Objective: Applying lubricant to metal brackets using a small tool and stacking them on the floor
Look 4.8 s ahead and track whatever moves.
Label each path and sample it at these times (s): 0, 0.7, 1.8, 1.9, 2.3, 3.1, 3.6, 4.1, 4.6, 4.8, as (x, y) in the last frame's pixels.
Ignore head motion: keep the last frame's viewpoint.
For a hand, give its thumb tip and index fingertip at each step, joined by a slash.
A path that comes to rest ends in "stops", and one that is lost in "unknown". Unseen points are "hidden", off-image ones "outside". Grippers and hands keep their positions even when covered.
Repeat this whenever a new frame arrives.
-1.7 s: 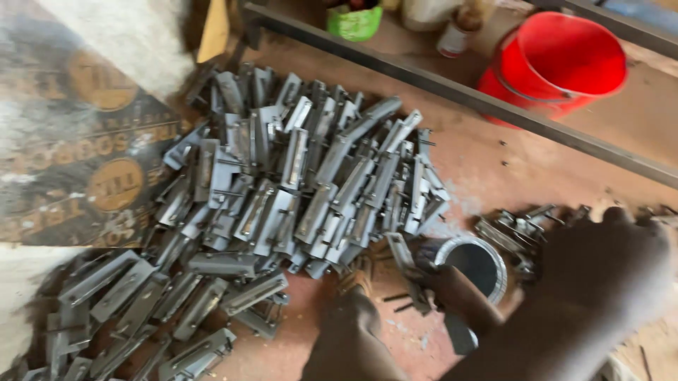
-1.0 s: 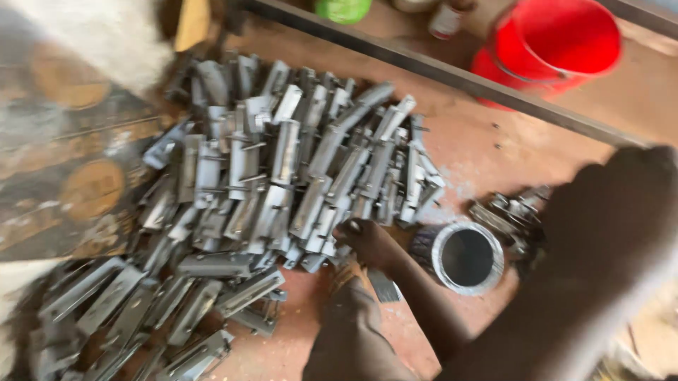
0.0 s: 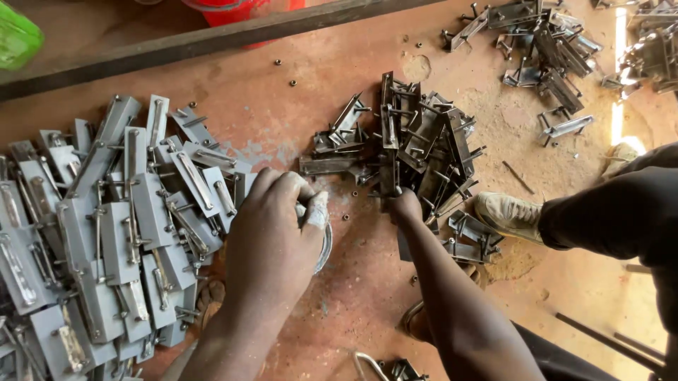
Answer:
flat paintbrush: (405, 239) outside hidden hidden hidden hidden hidden hidden outside outside
metal angle bracket with holes: (390, 178) (388, 356) outside outside outside outside outside (278, 359) outside outside
metal strip with two long bolts: (396, 177) (335, 255) (331, 285) (335, 275) (330, 275) (327, 282) (336, 310) (374, 283) (347, 262) (347, 262)
left hand: (320, 192)/(310, 202) (340, 359)/(335, 329) outside outside/(305, 370) outside/(307, 362) (311, 367)/(304, 347) (294, 367)/(293, 362) (256, 365)/(258, 349) outside/(286, 373) outside/(288, 358)
right hand: (388, 202)/(392, 200) outside outside outside outside outside outside (373, 380)/(394, 372) (397, 366)/(419, 321) (399, 368)/(406, 333)

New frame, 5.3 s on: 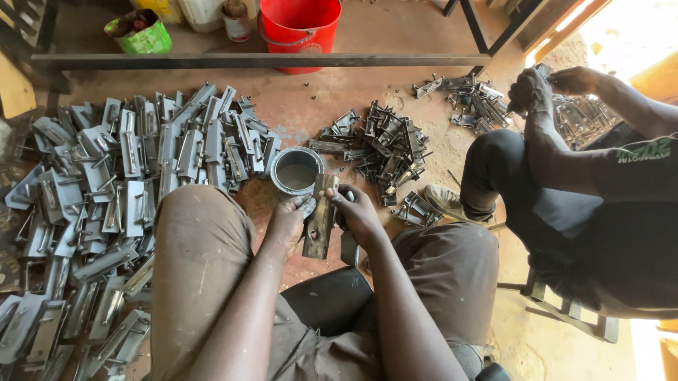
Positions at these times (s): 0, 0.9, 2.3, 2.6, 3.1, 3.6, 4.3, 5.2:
flat paintbrush: (349, 233) (339, 192) (312, 134) (343, 114) (332, 103) (356, 101) (330, 95) (313, 93)
metal angle bracket with holes: (320, 216) (300, 90) (273, 84) (294, 106) (296, 112) (286, 101) (291, 108) (296, 99)
left hand: (315, 197)/(317, 195) (284, 117)/(290, 110) (250, 93)/(253, 95) (269, 99)/(272, 102) (274, 104)/(279, 108) (252, 86)/(259, 96) (266, 96)/(272, 105) (261, 92)/(261, 102)
right hand: (331, 188)/(330, 192) (367, 160)/(346, 178) (327, 122)/(329, 126) (367, 98)/(363, 110) (351, 89)/(353, 100) (371, 87)/(375, 94) (349, 81)/(349, 92) (333, 85)/(332, 86)

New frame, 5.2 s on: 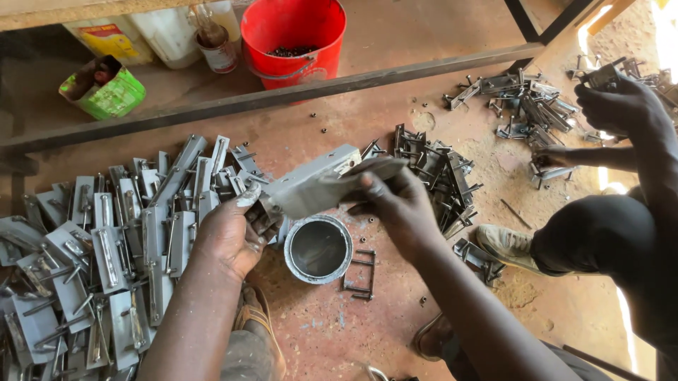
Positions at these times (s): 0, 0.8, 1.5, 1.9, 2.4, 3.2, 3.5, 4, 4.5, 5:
flat paintbrush: (337, 188) (329, 184) (368, 164) (385, 148) (345, 176) (312, 205) (397, 148) (343, 183) (417, 162) (407, 195)
metal angle bracket with holes: (310, 180) (310, 182) (310, 183) (302, 171) (290, 177) (303, 180) (296, 182) (309, 198) (299, 192) (281, 231)
left hand: (260, 182)/(262, 192) (267, 182)/(272, 191) (264, 186)/(268, 194) (259, 179)/(263, 190) (247, 184)/(246, 198) (260, 184)/(257, 198) (254, 179)/(253, 190) (278, 188)/(285, 189) (253, 194)/(259, 187) (255, 233)/(262, 224)
right hand: (368, 175)/(365, 170) (364, 173)/(356, 168) (396, 155)/(391, 149) (391, 163)/(388, 157) (375, 171)/(363, 160) (351, 189)/(338, 181) (431, 145)/(422, 138) (382, 162)/(375, 163) (442, 143)/(438, 148) (402, 154)/(395, 163)

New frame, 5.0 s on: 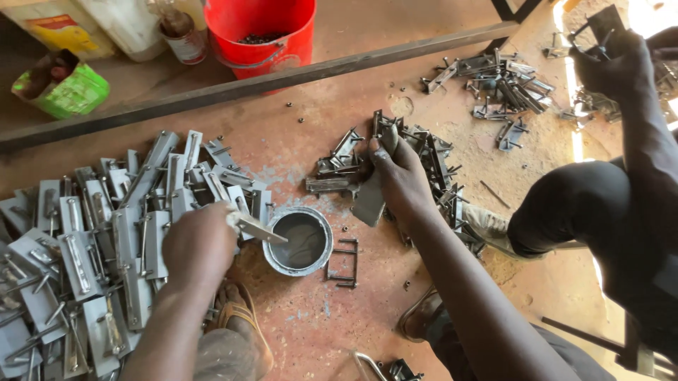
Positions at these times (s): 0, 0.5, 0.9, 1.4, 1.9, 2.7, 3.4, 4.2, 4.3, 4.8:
flat paintbrush: (377, 182) (372, 188) (345, 197) (329, 185) (337, 173) (349, 172) (317, 180) (289, 189) (293, 190) (293, 179)
metal angle bracket with holes: (252, 226) (234, 180) (258, 183) (287, 192) (272, 186) (272, 179) (287, 189) (277, 196) (281, 197) (290, 198)
left hand: (224, 230)/(233, 220) (206, 198)/(194, 186) (212, 206)/(214, 194) (249, 205)/(253, 201) (231, 196)/(235, 193) (224, 194)/(226, 189) (256, 197)/(260, 193) (247, 199)/(239, 184) (251, 201)/(245, 185) (262, 201)/(261, 192)
right hand: (370, 140)/(364, 150) (368, 140)/(364, 159) (360, 139)/(359, 166) (341, 157)/(345, 171) (359, 143)/(355, 157) (369, 141)/(369, 160) (340, 152)/(341, 170) (302, 205)/(300, 196) (294, 200)/(292, 194) (300, 187)/(298, 176)

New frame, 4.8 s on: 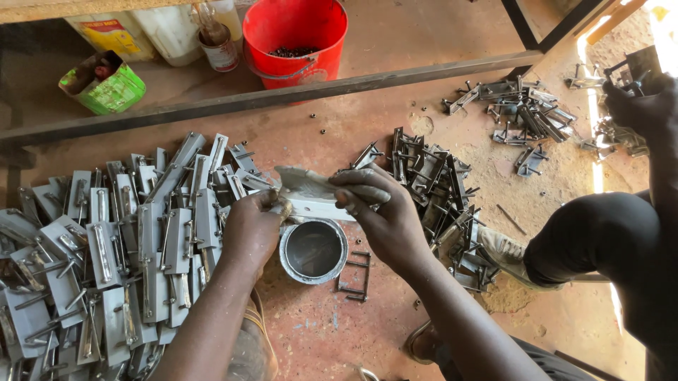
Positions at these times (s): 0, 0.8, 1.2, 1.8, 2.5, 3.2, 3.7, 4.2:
flat paintbrush: (328, 186) (367, 171) (318, 188) (384, 165) (399, 166) (348, 183) (329, 180) (381, 167)
metal angle bracket with holes: (316, 205) (293, 182) (305, 178) (291, 181) (287, 183) (303, 191) (318, 206) (299, 186)
left hand: (290, 206)/(288, 197) (265, 201)/(256, 185) (272, 198)/(267, 180) (246, 200)/(242, 183) (243, 198)/(238, 183) (267, 200)/(266, 184) (293, 203)/(293, 192) (255, 191)/(254, 178)
right hand: (335, 195)/(333, 185) (371, 172)/(372, 162) (326, 198)/(320, 185) (386, 166)/(381, 154) (400, 166)/(394, 157) (358, 183)/(352, 172) (347, 179)/(340, 168) (409, 154)/(399, 160)

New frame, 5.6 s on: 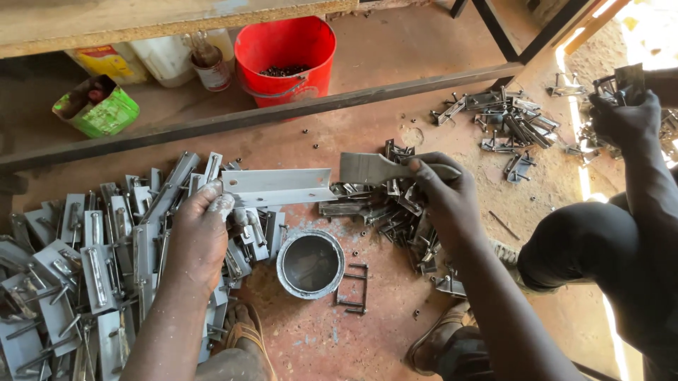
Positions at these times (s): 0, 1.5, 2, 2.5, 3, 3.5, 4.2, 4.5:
flat paintbrush: (392, 169) (332, 229) (329, 234) (337, 231) (376, 208) (343, 197) (336, 212) (334, 202)
metal angle bracket with holes: (279, 186) (312, 210) (322, 211) (333, 256) (305, 228) (314, 222) (297, 211) (302, 212)
left hand: (229, 199)/(232, 188) (286, 218)/(268, 198) (305, 218)/(289, 196) (301, 246)/(313, 245) (276, 227)/(285, 222) (275, 218)/(283, 220) (269, 211)/(275, 211) (270, 212)/(278, 211)
right hand: (406, 166)/(403, 165) (317, 230)/(314, 217) (321, 234)/(320, 225) (330, 239)/(335, 242) (376, 173)/(370, 194) (363, 182)/(354, 192) (347, 191)/(343, 204) (349, 186)/(344, 201)

